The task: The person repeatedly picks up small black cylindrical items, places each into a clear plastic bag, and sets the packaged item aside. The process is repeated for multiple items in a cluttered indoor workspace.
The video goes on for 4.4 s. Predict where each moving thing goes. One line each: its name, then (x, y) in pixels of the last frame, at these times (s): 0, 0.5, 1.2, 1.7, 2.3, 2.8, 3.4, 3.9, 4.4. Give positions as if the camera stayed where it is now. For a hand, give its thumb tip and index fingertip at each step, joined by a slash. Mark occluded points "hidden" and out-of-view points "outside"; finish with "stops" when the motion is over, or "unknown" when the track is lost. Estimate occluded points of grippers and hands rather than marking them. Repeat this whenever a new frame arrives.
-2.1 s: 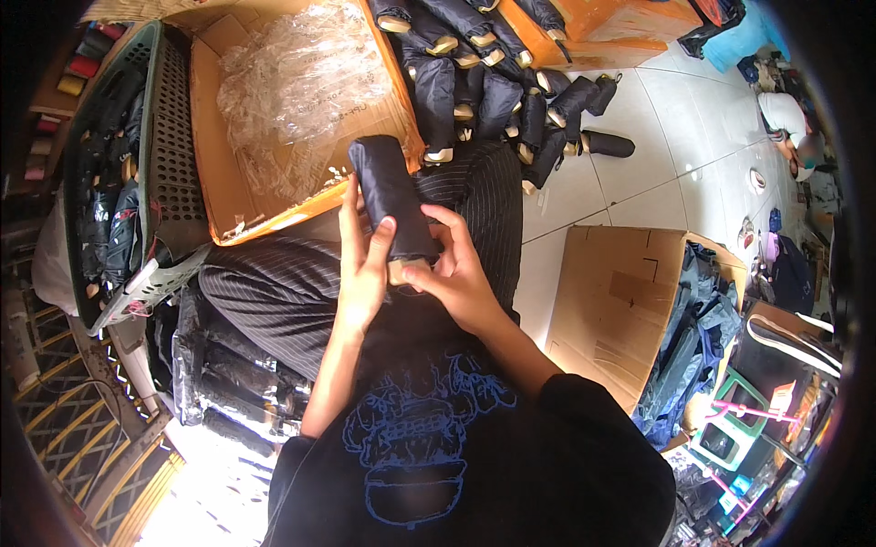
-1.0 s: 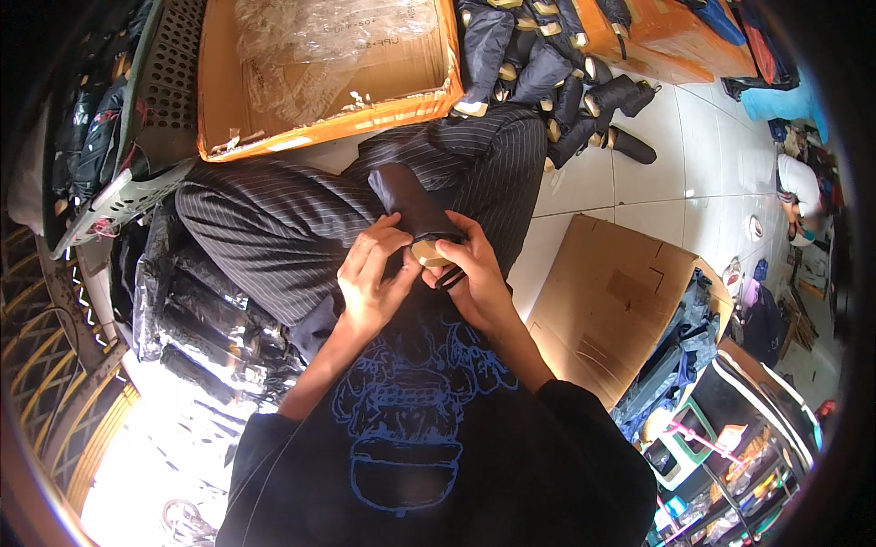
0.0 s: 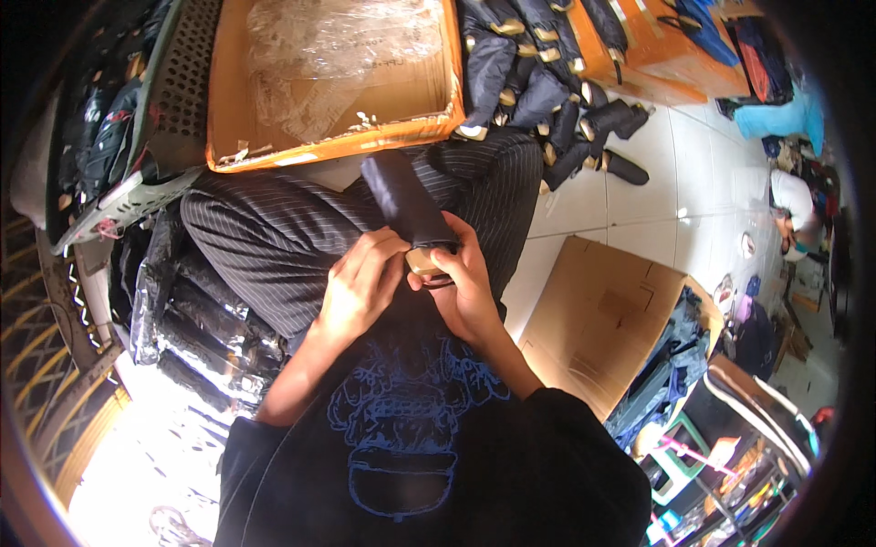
black folded umbrella with gold handle: (409, 212) (437, 186) (442, 167) (378, 154) (383, 174) (437, 176) (495, 207) (506, 220) (480, 177)
clear plastic bag: hidden hidden hidden hidden hidden hidden (342, 94) (335, 89) (400, 135)
left hand: (400, 257)/(399, 245) (418, 236)/(418, 220) (364, 147)/(379, 141) (403, 143)/(399, 144) (384, 131)/(395, 122) (478, 185)/(461, 157) (378, 61)/(376, 47) (358, 45)/(359, 41) (359, 127)/(370, 118)
right hand: (434, 251)/(441, 217) (446, 238)/(464, 196) (439, 234)/(476, 180) (445, 220)/(446, 201) (405, 232)/(392, 175) (513, 200)/(464, 173) (503, 202)/(479, 202) (513, 225)/(486, 213) (498, 186)/(450, 155)

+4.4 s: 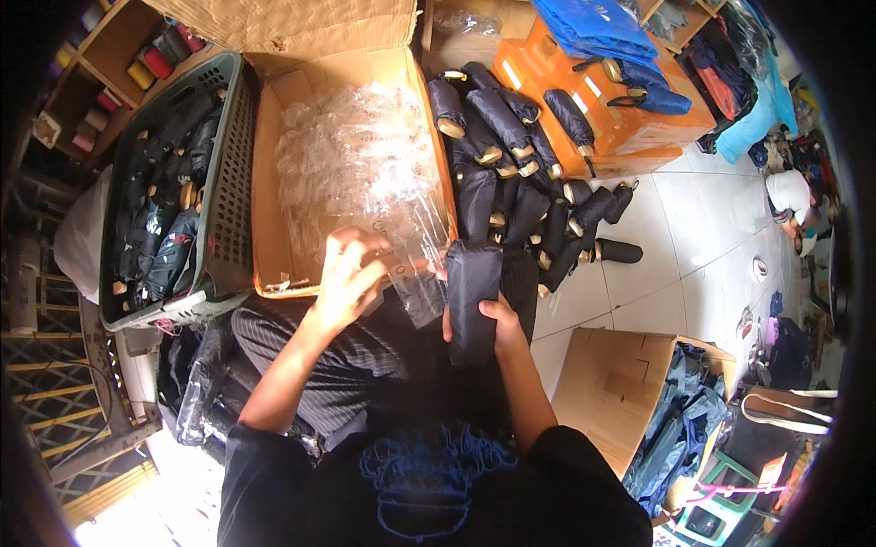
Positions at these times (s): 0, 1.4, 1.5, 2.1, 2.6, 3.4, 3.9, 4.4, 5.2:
black folded umbrella with gold handle: (472, 301) (484, 327) (486, 328) (480, 317) (479, 310) (474, 336) (477, 337) (476, 327) (477, 363)
clear plastic bag: (408, 273) (412, 312) (414, 313) (415, 326) (413, 337) (415, 314) (400, 288) (414, 290) (439, 274)
left hand: (375, 271)/(382, 264) (397, 299)/(383, 287) (402, 301)/(389, 287) (393, 284)/(394, 286) (380, 278)/(386, 273) (395, 297)/(398, 285) (392, 304)/(392, 304) (418, 345)/(405, 311) (432, 317)/(427, 316)
right hand: (485, 307)/(448, 285) (479, 353)/(463, 300) (483, 354)/(463, 303) (480, 327)/(461, 313) (478, 317)/(460, 309) (474, 344)/(449, 327) (481, 345)/(457, 331) (481, 321)/(451, 309) (489, 342)/(460, 339)

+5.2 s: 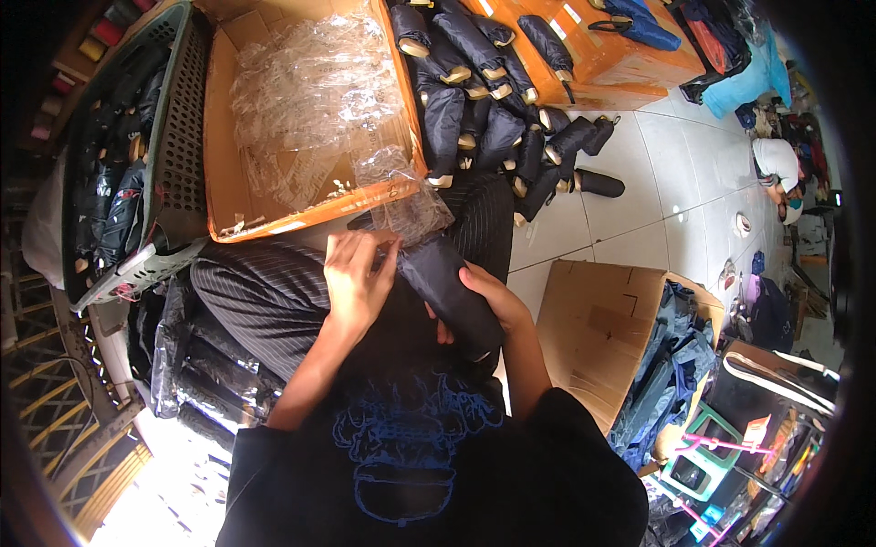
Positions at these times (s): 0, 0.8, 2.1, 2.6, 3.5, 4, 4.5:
black folded umbrella with gold handle: (449, 294) (449, 283) (394, 259) (355, 245) (219, 410) (219, 410) hidden
clear plastic bag: (402, 196) (370, 198) (379, 240) (356, 248) (219, 410) (219, 410) hidden
left hand: (396, 244)/(390, 242) (424, 260)/(430, 254) (399, 296)/(384, 258) (374, 275)/(358, 253) (213, 414)/(184, 426) outside unknown
right hand: (461, 269)/(430, 268) (452, 275)/(444, 218) (425, 274)/(408, 256) (381, 323)/(385, 280) (340, 322)/(325, 303) (366, 322)/(359, 303) (407, 299)/(403, 285)

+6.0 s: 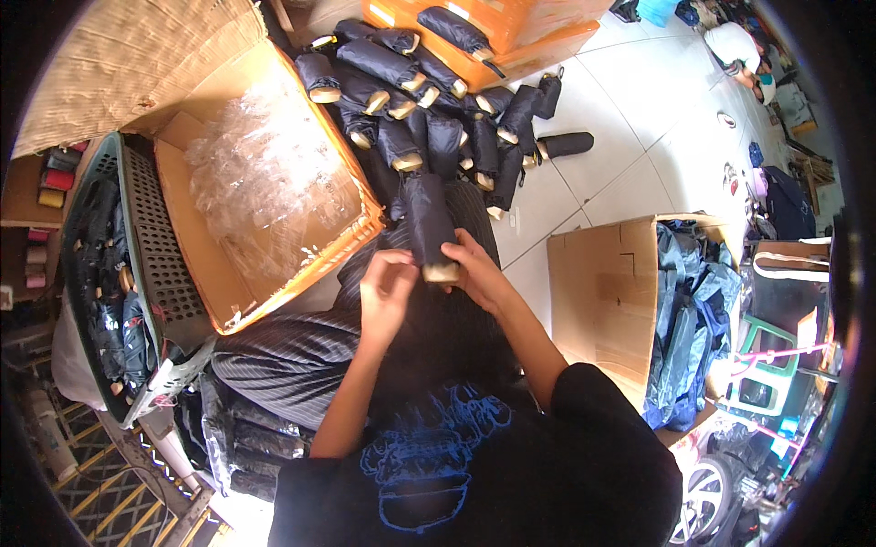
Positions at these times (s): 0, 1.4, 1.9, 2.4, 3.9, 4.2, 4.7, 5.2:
black folded umbrella with gold handle: (431, 227) (372, 262) (323, 273) (350, 255) (438, 260) (437, 260) (440, 261) (393, 284)
clear plastic bag: hidden hidden hidden hidden hidden (281, 266) (229, 241) (325, 256)
left hand: (415, 269)/(410, 259) (394, 240)/(375, 228) (343, 249)/(335, 239) (387, 261)/(379, 235) (297, 211)/(300, 204) (263, 245)/(245, 247) (227, 235)/(223, 238) (334, 291)/(332, 289)
right hand: (444, 246)/(437, 240) (421, 313)/(413, 252) (398, 321)/(393, 270) (415, 322)/(427, 268) (465, 232)/(439, 263) (461, 242)/(435, 266) (457, 254)/(428, 259) (406, 305)/(371, 268)

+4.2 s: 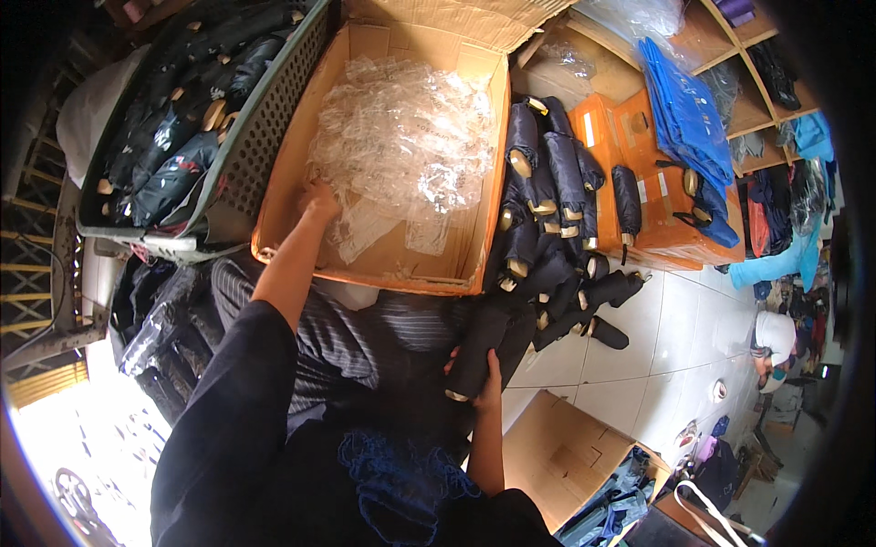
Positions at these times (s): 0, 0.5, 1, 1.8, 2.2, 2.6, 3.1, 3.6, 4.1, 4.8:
black folded umbrella with gold handle: (476, 353) (478, 357) (471, 368) (455, 389) (498, 398) (476, 396) (473, 402) (466, 397) (469, 382) (489, 387)
clear plastic bag: (328, 226) (321, 174) (427, 297) (412, 309) (402, 301) (431, 328) (414, 349) (414, 361) (406, 360) (399, 365)
left hand: (330, 196)/(314, 182) (326, 169)/(315, 164) (416, 334)/(413, 329) (414, 351)/(416, 346) (391, 339)/(389, 335) (405, 357)/(396, 345) (416, 337)/(414, 328) (422, 353)/(416, 345) (414, 346)/(406, 338) (406, 328)/(403, 334)
right hand: (495, 348)/(459, 348) (492, 359)/(463, 341) (471, 397)/(455, 340) (462, 419)/(437, 373) (513, 419)/(478, 354) (482, 420)/(450, 364) (475, 430)/(453, 367) (466, 431)/(454, 360) (466, 407)/(462, 352) (505, 405)/(461, 365)

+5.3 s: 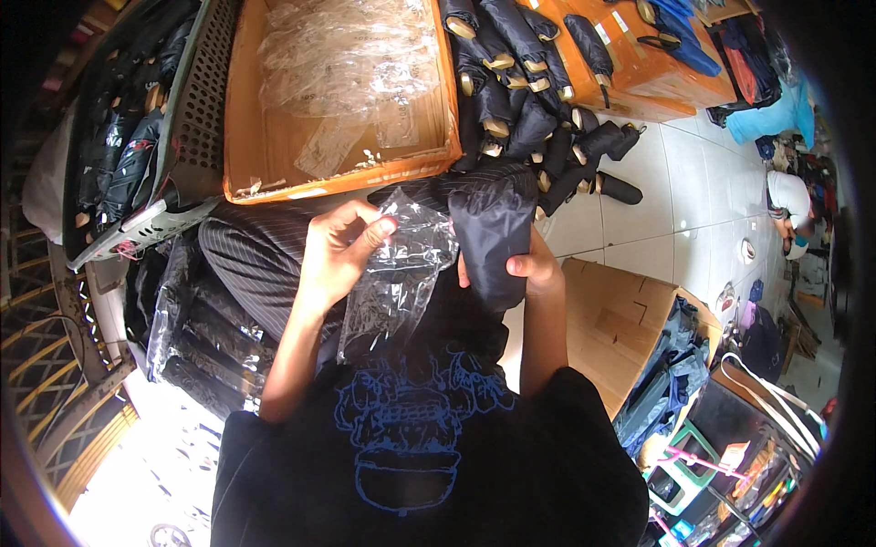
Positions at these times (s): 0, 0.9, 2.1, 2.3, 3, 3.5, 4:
black folded umbrella with gold handle: (493, 246) (479, 232) (472, 238) (476, 233) (472, 283) (478, 276) (477, 269)
clear plastic bag: (396, 273) (408, 253) (415, 209) (422, 197) (433, 181) (409, 149) (428, 153)
left hand: (394, 223)/(388, 232) (378, 186)/(374, 174) (410, 265)/(410, 233) (408, 262)/(414, 241) (425, 226)/(427, 215) (430, 230)/(440, 216) (414, 221)/(429, 207)
right hand: (506, 269)/(462, 233) (491, 250)/(459, 232) (487, 227)/(446, 217) (488, 220)/(448, 216) (491, 271)/(448, 237) (469, 270)/(472, 204) (489, 256)/(473, 205)

